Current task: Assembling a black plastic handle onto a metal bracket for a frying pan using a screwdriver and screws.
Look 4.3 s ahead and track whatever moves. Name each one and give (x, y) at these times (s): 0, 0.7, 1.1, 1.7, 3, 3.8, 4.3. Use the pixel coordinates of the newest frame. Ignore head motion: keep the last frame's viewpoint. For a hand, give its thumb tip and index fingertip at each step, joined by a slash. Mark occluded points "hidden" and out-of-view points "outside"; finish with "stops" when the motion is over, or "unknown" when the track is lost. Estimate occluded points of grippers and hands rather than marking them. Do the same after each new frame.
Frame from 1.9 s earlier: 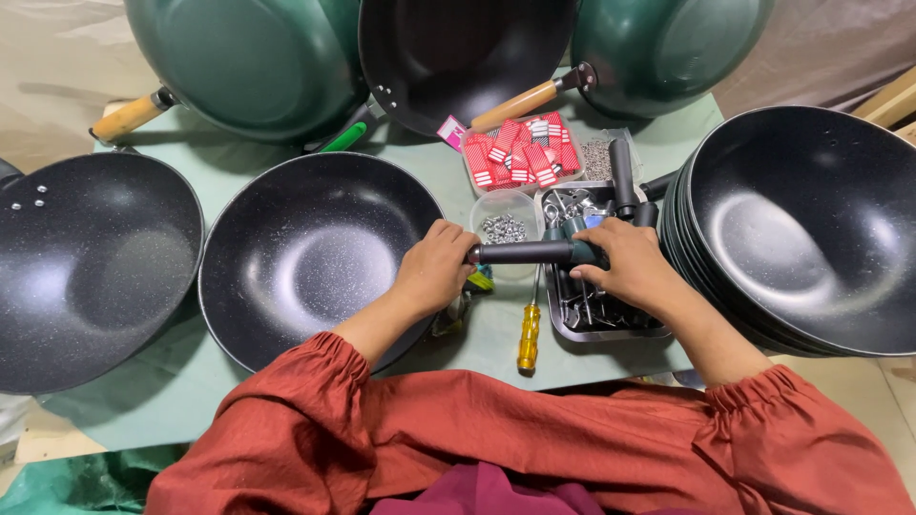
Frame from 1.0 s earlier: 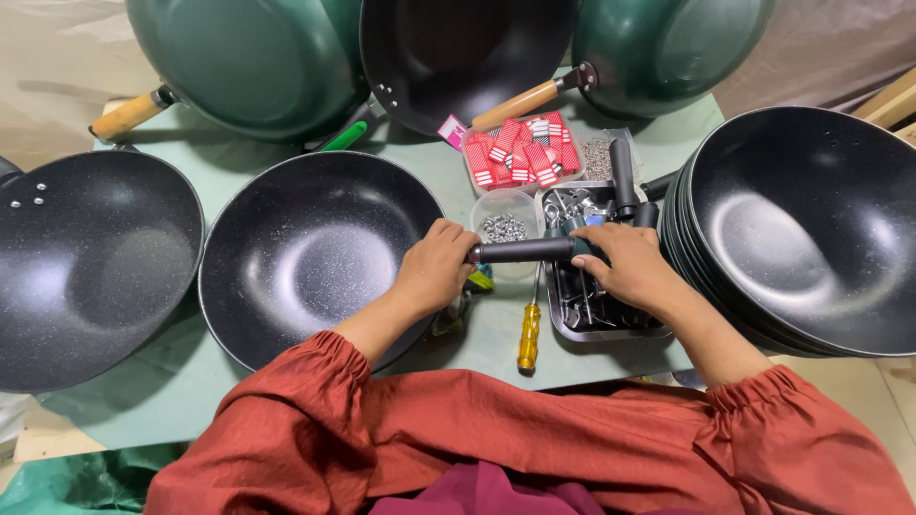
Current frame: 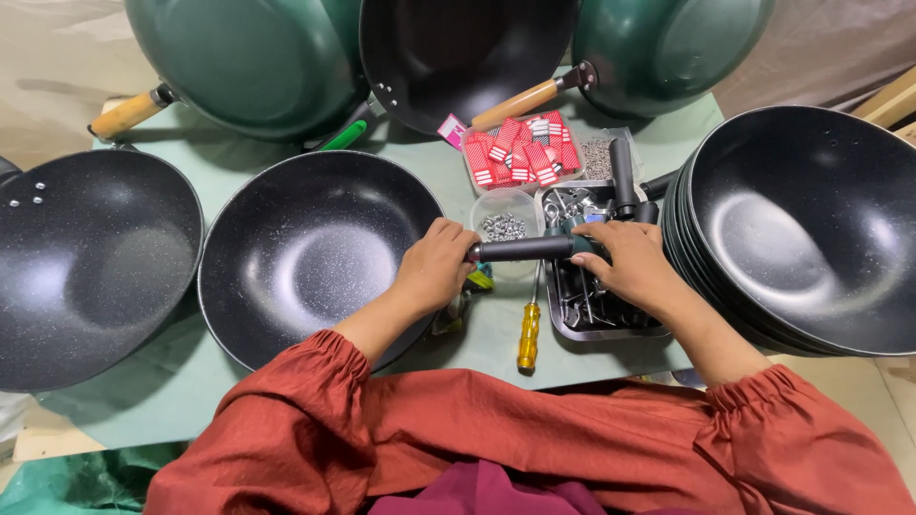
right hand: (576, 257)/(574, 232) (569, 269)/(580, 232) (578, 258)/(578, 235) (583, 253)/(584, 230) (606, 253)/(600, 224) (610, 238)/(605, 231) (610, 230)/(604, 234)

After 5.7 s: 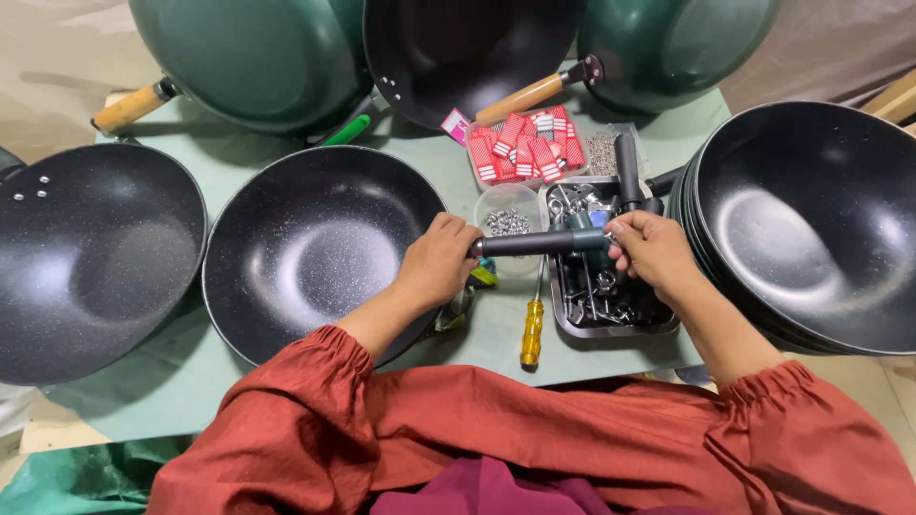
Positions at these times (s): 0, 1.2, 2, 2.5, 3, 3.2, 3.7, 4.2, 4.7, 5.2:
right hand: (615, 224)/(607, 229) (615, 246)/(602, 228) (613, 234)/(601, 240) (607, 235)/(609, 219) (616, 237)/(607, 240) (613, 234)/(611, 224) (619, 242)/(604, 232) (613, 236)/(609, 229) (617, 257)/(605, 231) (616, 236)/(606, 250)

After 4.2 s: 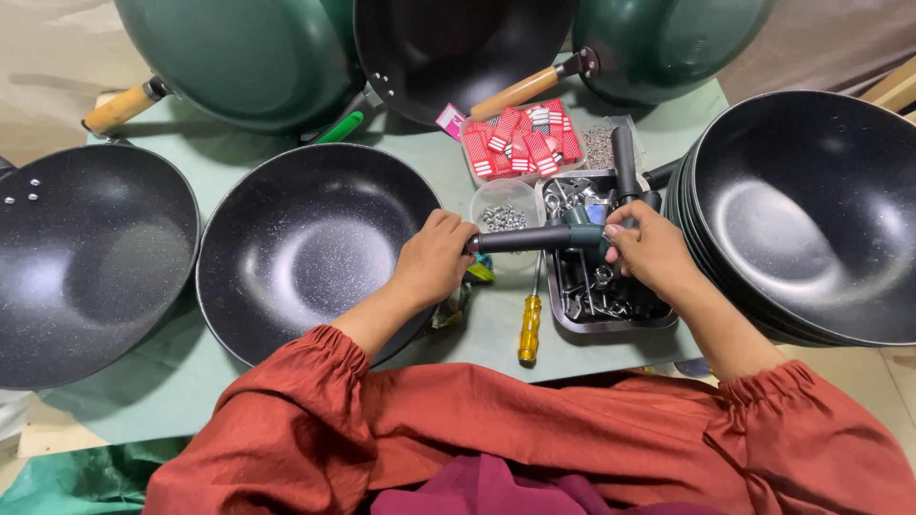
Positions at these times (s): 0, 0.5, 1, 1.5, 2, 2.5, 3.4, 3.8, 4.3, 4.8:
right hand: (611, 230)/(607, 224) (615, 252)/(602, 225) (613, 230)/(604, 245) (614, 260)/(604, 222) (617, 232)/(602, 227) (614, 229)/(603, 229) (617, 230)/(602, 236) (613, 223)/(602, 224) stops

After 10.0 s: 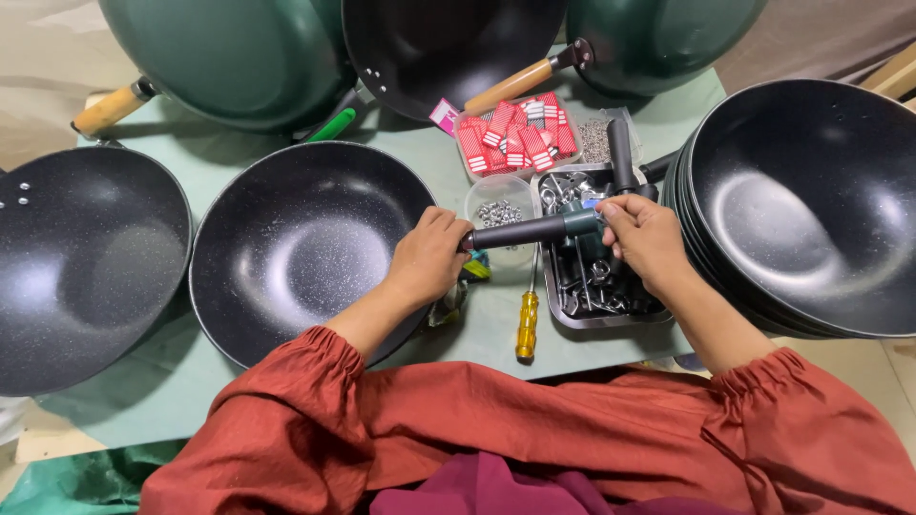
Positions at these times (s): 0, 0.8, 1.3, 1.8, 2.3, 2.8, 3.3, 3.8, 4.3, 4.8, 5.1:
right hand: (609, 208)/(598, 204) (600, 240)/(597, 200) (607, 216)/(594, 207) (616, 213)/(602, 226) (613, 218)/(599, 219) (607, 216)/(605, 212) (611, 226)/(603, 203) (607, 227)/(597, 206) (604, 223)/(598, 205) (604, 224)/(597, 215) (607, 221)/(595, 218)

